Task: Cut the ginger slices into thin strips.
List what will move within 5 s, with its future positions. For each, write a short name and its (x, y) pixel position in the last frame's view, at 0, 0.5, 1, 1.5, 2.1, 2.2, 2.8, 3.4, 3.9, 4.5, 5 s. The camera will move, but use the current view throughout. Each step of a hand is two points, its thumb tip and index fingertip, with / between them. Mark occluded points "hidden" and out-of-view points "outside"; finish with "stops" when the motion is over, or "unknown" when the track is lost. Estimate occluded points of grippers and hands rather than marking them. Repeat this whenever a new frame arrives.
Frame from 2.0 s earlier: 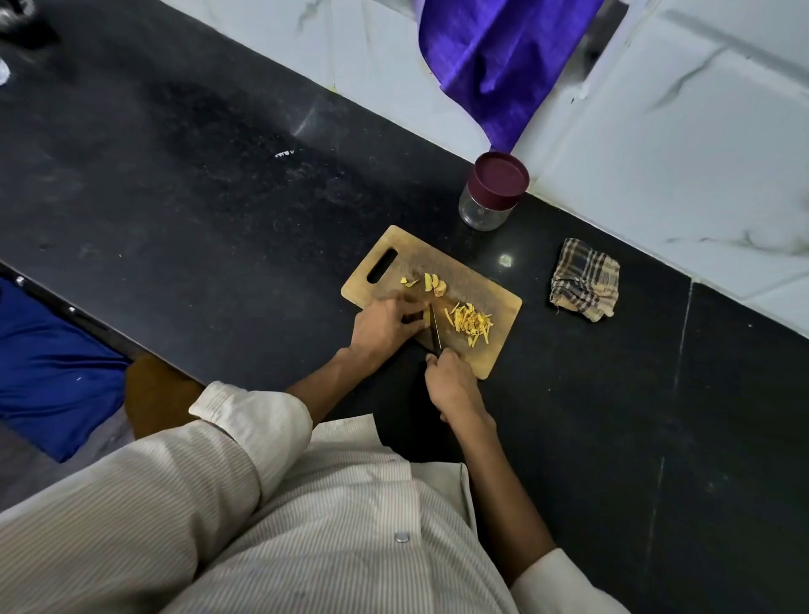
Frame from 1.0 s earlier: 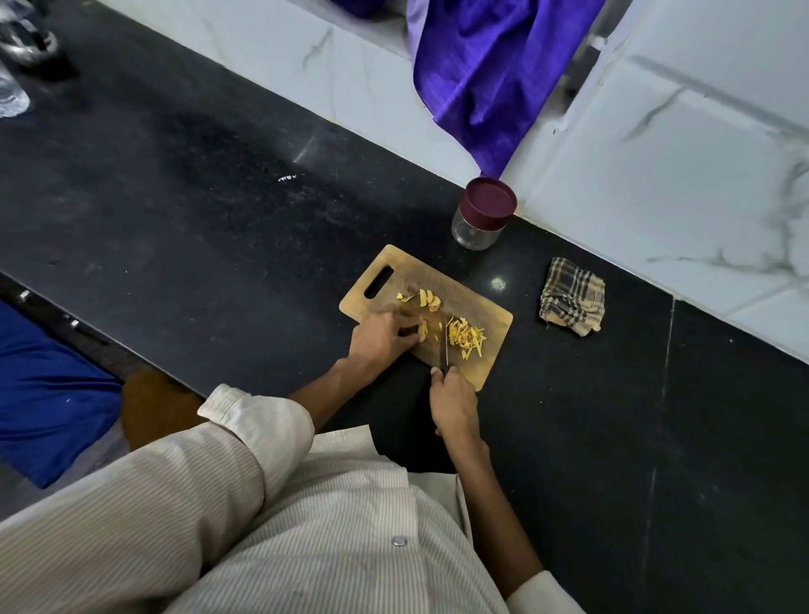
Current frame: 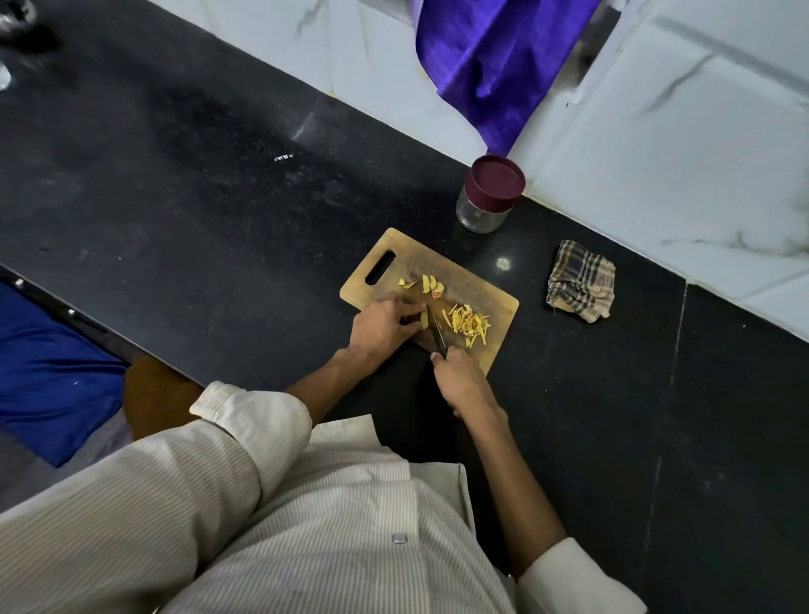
small black-handled knife: (440, 342) (449, 343) (450, 341) (436, 342) (431, 342) (431, 341) (434, 337) (455, 338) (460, 336) (457, 343) (461, 344)
left hand: (422, 323)/(423, 301) (422, 322)/(422, 301) (421, 321)/(423, 301) (422, 321)/(423, 300) (422, 321)/(422, 301) (422, 322)/(423, 302) (421, 321)/(422, 304) (423, 322)/(423, 302) (421, 322)/(423, 301) (433, 318)/(443, 297) (441, 309)/(459, 293)
right hand: (435, 351)/(438, 362) (436, 351)/(436, 364) (437, 348)/(438, 359) (423, 351)/(424, 362) (427, 355)/(432, 361) (425, 354)/(430, 362) (426, 349)/(431, 358) (439, 343)/(441, 357) (447, 340)/(450, 354) (453, 351)/(460, 357) (457, 350)/(462, 356)

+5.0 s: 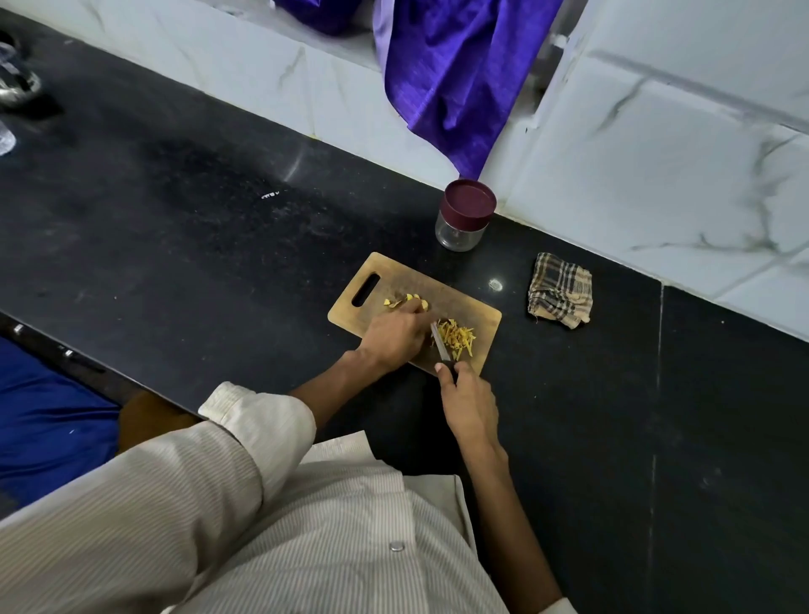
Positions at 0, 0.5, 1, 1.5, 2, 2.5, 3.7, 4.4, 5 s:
small black-handled knife: (446, 356) (444, 352) (424, 355) (422, 349) (419, 360) (438, 354) (426, 354) (424, 341) (431, 340)
left hand: (424, 323)/(441, 308) (405, 336)/(409, 317) (405, 336)/(409, 317) (404, 337)/(408, 320) stops
right hand: (442, 362)/(449, 368) (437, 355)/(430, 371) (416, 362)/(415, 372) (424, 357)/(425, 379) (415, 373)/(422, 383) (426, 359)/(430, 373) (418, 359)/(421, 376) (425, 351)/(425, 367) (427, 339)/(430, 351)

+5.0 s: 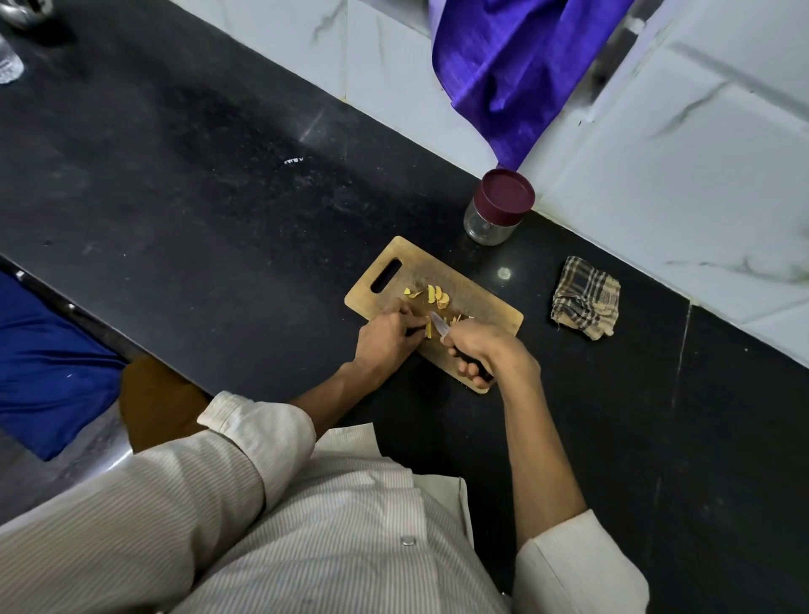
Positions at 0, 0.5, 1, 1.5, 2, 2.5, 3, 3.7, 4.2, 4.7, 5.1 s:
small black-handled knife: (453, 341) (443, 349) (437, 356) (439, 354) (442, 348) (435, 354) (439, 353) (462, 361) (450, 365) (441, 361) (438, 358)
right hand: (448, 338)/(451, 353) (441, 360)/(440, 383) (432, 369)/(436, 379) (436, 364)/(440, 373) (435, 358)/(440, 369) (432, 364)/(437, 372) (430, 362)/(433, 374) (450, 366)/(446, 381) (440, 374)/(439, 382) (430, 369)/(430, 379) (432, 371)/(439, 376)

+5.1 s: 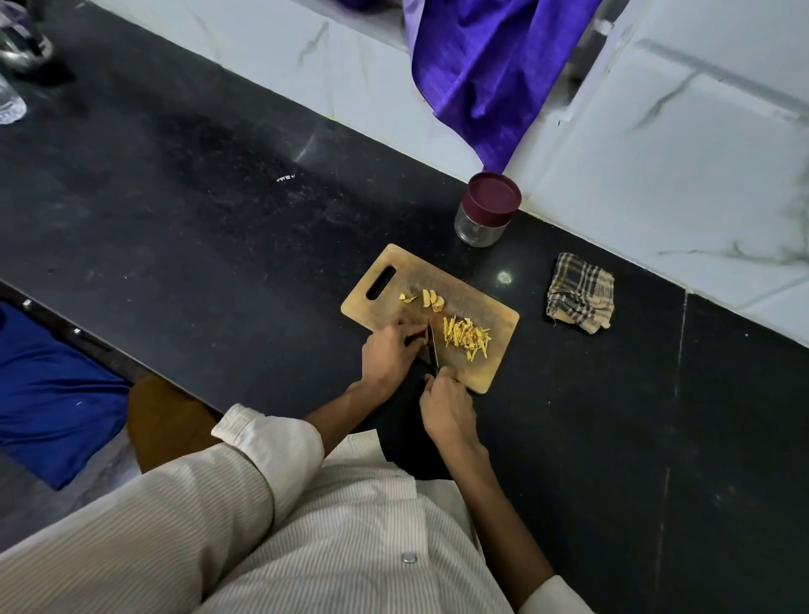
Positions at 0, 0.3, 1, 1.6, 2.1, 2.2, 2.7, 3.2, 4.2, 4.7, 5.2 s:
small black-handled knife: (435, 360) (434, 358) (433, 361) (442, 353) (458, 359) (456, 360) (437, 361) (462, 356) (457, 346) stops
ginger slice: (426, 297) (426, 297) (426, 297) (426, 297) (426, 297) (426, 297) (426, 297) (426, 297) (425, 295) (426, 298) (423, 326)
left hand: (422, 338)/(426, 322) (422, 337)/(426, 323) (422, 331)/(423, 330) (424, 331)/(420, 338) (420, 334)/(425, 327) (418, 337)/(424, 324) (414, 339)/(417, 325) (414, 340)/(417, 324) (428, 300)/(425, 287) (431, 302)/(428, 295) (413, 318)/(420, 316)
right hand: (430, 373)/(438, 378) (432, 372)/(440, 376) (435, 381)/(441, 378) (434, 369)/(440, 373) (445, 366)/(446, 376) (442, 366)/(443, 375) (431, 372)/(434, 380) (451, 361)/(454, 367) (446, 354)/(441, 362) stops

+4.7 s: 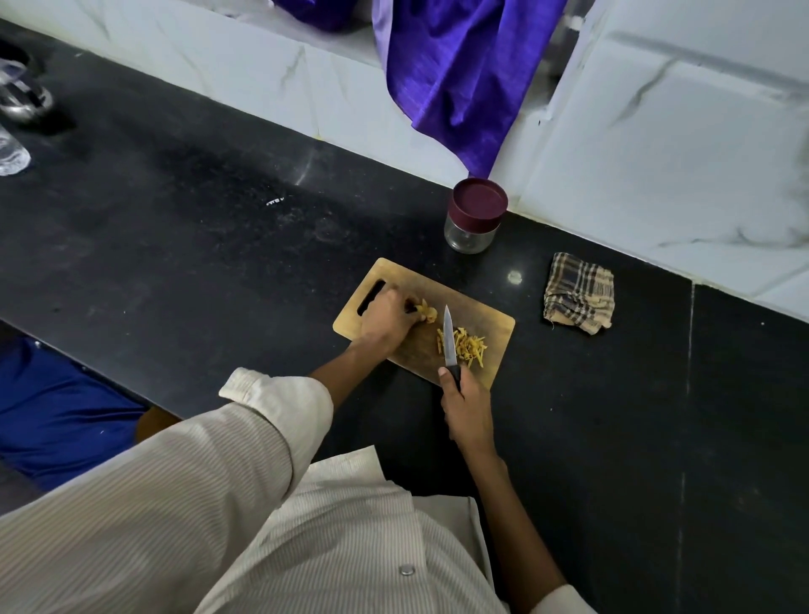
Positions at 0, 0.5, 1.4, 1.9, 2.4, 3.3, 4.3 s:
small black-handled knife: (451, 358) (451, 359) (446, 363) (435, 372) (432, 370) (424, 368) (426, 368)
ginger slice: (418, 309) (415, 339) stops
left hand: (423, 313)/(420, 306) (405, 331)/(412, 329) (413, 344)/(413, 321) (396, 358)/(407, 338) (403, 369)/(408, 339) stops
right hand: (442, 368)/(436, 377) (441, 366)/(438, 376) (440, 372)/(435, 383) (429, 378)/(435, 389) (425, 375)/(428, 384) stops

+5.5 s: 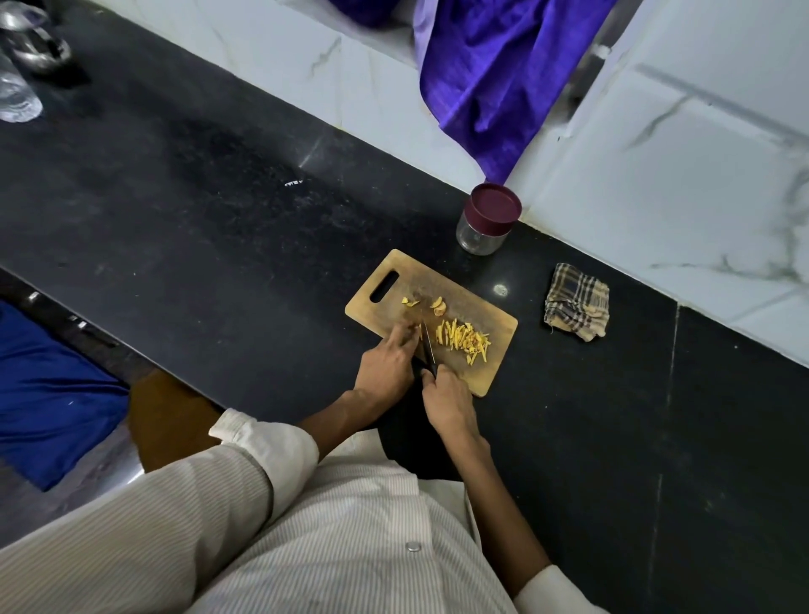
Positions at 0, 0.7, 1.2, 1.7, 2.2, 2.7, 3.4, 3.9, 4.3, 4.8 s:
small black-handled knife: (431, 360) (429, 361) (445, 361) (425, 364) (443, 354) (443, 363) (459, 366) (459, 378) (465, 356) (464, 355)
left hand: (410, 358)/(415, 325) (419, 361)/(415, 323) (406, 354)/(415, 325) (400, 353)/(406, 325) (402, 352)/(407, 325) (401, 352)/(408, 326) (448, 320)/(448, 317) (434, 290)/(438, 294) (433, 301)/(441, 293) (430, 303)/(436, 307)
right hand: (427, 369)/(429, 376) (431, 374)/(437, 375) (440, 371)/(445, 380) (421, 374)/(426, 381) (436, 362)/(440, 368) (442, 367)/(447, 377) (452, 375)/(456, 381) (457, 380)/(459, 382) (459, 359)/(457, 374) (458, 360)/(458, 376)

